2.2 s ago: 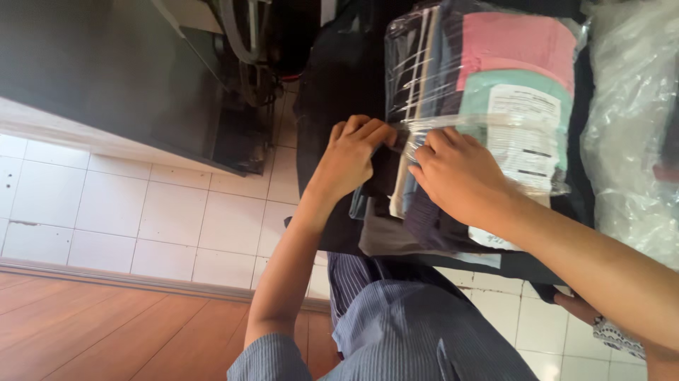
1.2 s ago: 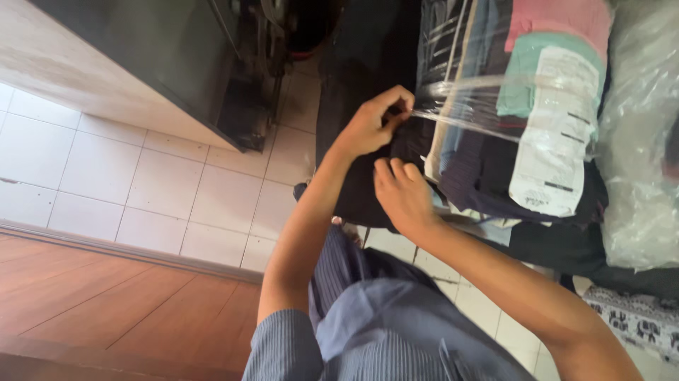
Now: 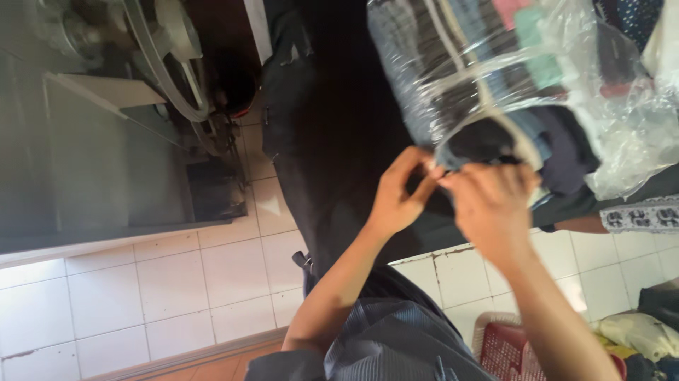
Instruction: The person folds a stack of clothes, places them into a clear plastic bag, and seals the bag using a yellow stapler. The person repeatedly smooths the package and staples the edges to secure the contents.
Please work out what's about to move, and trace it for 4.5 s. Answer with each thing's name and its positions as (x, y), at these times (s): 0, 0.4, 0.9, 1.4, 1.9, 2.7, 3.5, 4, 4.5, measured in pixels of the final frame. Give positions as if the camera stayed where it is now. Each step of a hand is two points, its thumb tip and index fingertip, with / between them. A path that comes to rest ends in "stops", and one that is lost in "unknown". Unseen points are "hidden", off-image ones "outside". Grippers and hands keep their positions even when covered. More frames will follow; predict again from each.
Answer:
clear plastic bag of folded clothes: (486, 85) (469, 103) (469, 105) (469, 111) (511, 102) (477, 97) (466, 108) (494, 106) (468, 106)
left hand: (440, 174)/(435, 167) (390, 186)/(390, 182) (403, 178)/(396, 172) (403, 194)/(400, 194) (498, 191)/(502, 172) (550, 174)/(554, 156) (548, 181)/(561, 157) (545, 179)/(561, 159) (536, 180)/(537, 164)
right hand: (452, 185)/(450, 181) (390, 234)/(391, 212) (469, 159)/(460, 150) (472, 207)/(463, 185) (624, 119)/(623, 103) (558, 149)/(567, 139) (545, 150)/(530, 141) (548, 139)/(543, 129) (525, 133)/(524, 130)

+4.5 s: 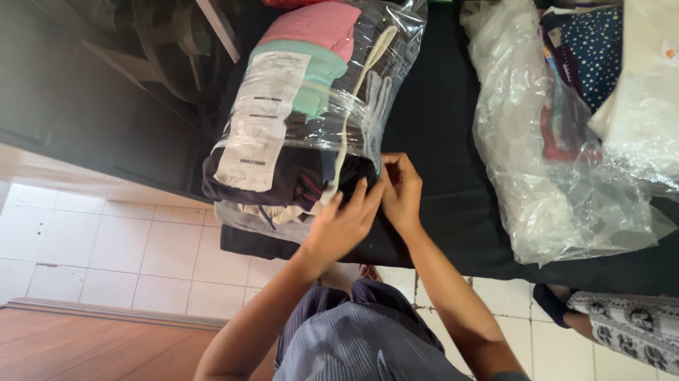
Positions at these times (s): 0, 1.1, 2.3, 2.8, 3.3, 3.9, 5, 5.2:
clear plastic bag of folded clothes: (308, 119) (304, 107) (315, 123) (308, 121) (293, 114) (295, 117) (318, 130) (295, 128)
left hand: (366, 207)/(370, 192) (356, 205)/(372, 196) (349, 270)/(358, 257) (342, 192)/(290, 143) (247, 168)/(243, 143) (242, 193)/(236, 191) (223, 178)/(222, 156) (213, 211)/(207, 124)
right hand: (380, 163)/(379, 159) (374, 212)/(377, 203) (390, 203)/(388, 189) (376, 224)/(378, 220) (346, 199)/(347, 186) (345, 223)/(345, 226) (370, 229)/(394, 208) (344, 241)/(409, 182)

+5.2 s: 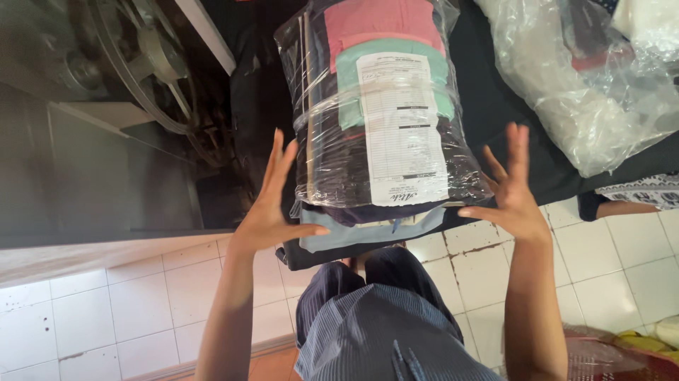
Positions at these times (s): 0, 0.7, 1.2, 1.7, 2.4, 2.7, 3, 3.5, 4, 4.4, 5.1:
clear plastic bag of folded clothes: (380, 119) (375, 100) (376, 105) (376, 101) (379, 96) (374, 103) (371, 100) (372, 99) (372, 101) (377, 98) (386, 98)
left hand: (322, 231)/(292, 146) (309, 169)/(296, 145) (316, 197)/(319, 142) (342, 218)/(310, 143) (328, 198)/(307, 143) (310, 194)/(328, 149) (321, 192)/(331, 155) (327, 192)/(355, 152) (329, 186)/(352, 157) (412, 221)/(386, 164) (420, 140)/(416, 107)
right hand: (463, 210)/(511, 131) (436, 166)/(470, 152) (445, 168)/(465, 120) (444, 188)/(486, 120) (442, 179)/(497, 119) (442, 163)/(457, 125) (453, 158)/(463, 121) (444, 159)/(448, 114) (438, 160)/(451, 125) (471, 180)/(463, 143) (475, 157)/(474, 130)

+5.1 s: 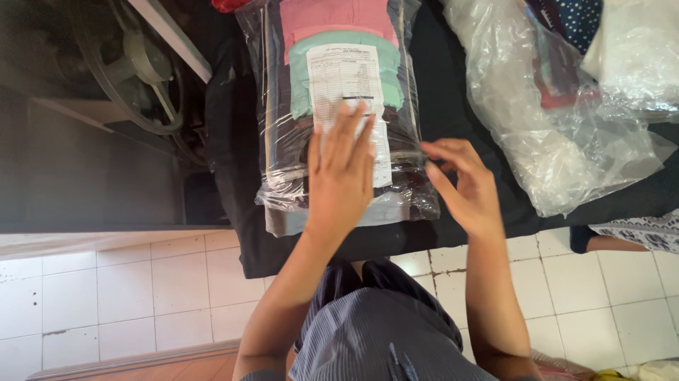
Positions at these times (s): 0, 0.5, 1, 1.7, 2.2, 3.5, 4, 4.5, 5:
left hand: (372, 151)/(370, 119) (372, 132)/(360, 94) (374, 131)/(361, 93) (374, 132)/(361, 95) (374, 130)/(361, 93) (374, 134)/(362, 96) (375, 134)/(362, 95) (339, 141)/(317, 99) (287, 191)/(313, 152)
right hand: (422, 173)/(423, 147) (384, 125)/(400, 123) (401, 122)/(404, 117) (410, 149)/(382, 124) (406, 160)/(386, 120) (390, 149)/(397, 120) (405, 136)/(402, 117) (385, 158)/(393, 112) (398, 183)/(417, 131)

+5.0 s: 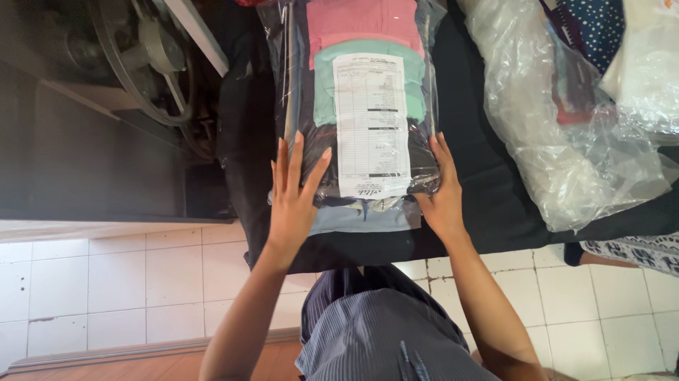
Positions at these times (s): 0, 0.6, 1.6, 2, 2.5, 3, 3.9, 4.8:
clear plastic bag of folded clothes: (359, 110) (357, 110) (352, 117) (355, 116) (363, 116) (371, 107) (360, 134) (366, 135)
left hand: (299, 191)/(329, 153) (292, 200)/(296, 161) (344, 179)/(320, 140) (345, 192)/(324, 142) (297, 215)/(271, 172) (308, 217)/(300, 193) (287, 291)/(285, 269) (386, 193)/(359, 148)
right hand: (410, 188)/(434, 138) (401, 219)/(448, 143) (369, 185)/(385, 150) (372, 205)/(385, 160) (405, 204)/(460, 160) (441, 186)/(464, 145) (467, 238)/(462, 223) (391, 188)/(408, 149)

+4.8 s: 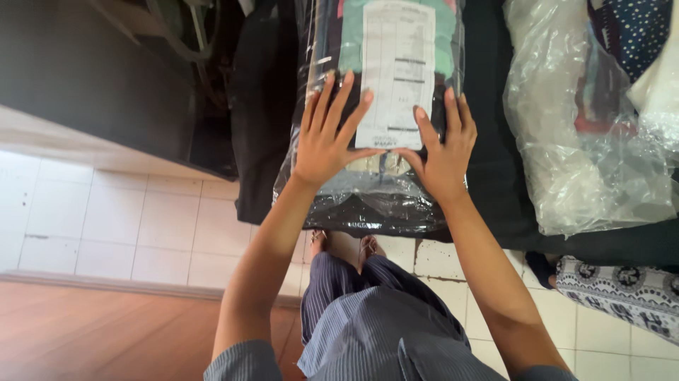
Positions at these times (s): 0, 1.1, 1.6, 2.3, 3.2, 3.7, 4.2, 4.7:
clear plastic bag of folded clothes: (378, 83) (384, 54) (385, 63) (382, 64) (382, 63) (384, 67) (383, 75) (382, 80)
left hand: (385, 147)/(368, 88) (346, 173)/(323, 82) (323, 161)/(302, 103) (343, 155)/(330, 58) (345, 139)/(328, 74) (332, 215)/(303, 123) (274, 198)/(281, 175) (278, 213)/(274, 213)
right hand: (392, 146)/(416, 106) (400, 171)/(480, 99) (403, 154)/(465, 106) (418, 150)/(464, 67) (411, 127)/(467, 80) (408, 176)/(478, 119) (469, 203)/(482, 173) (450, 225)/(486, 182)

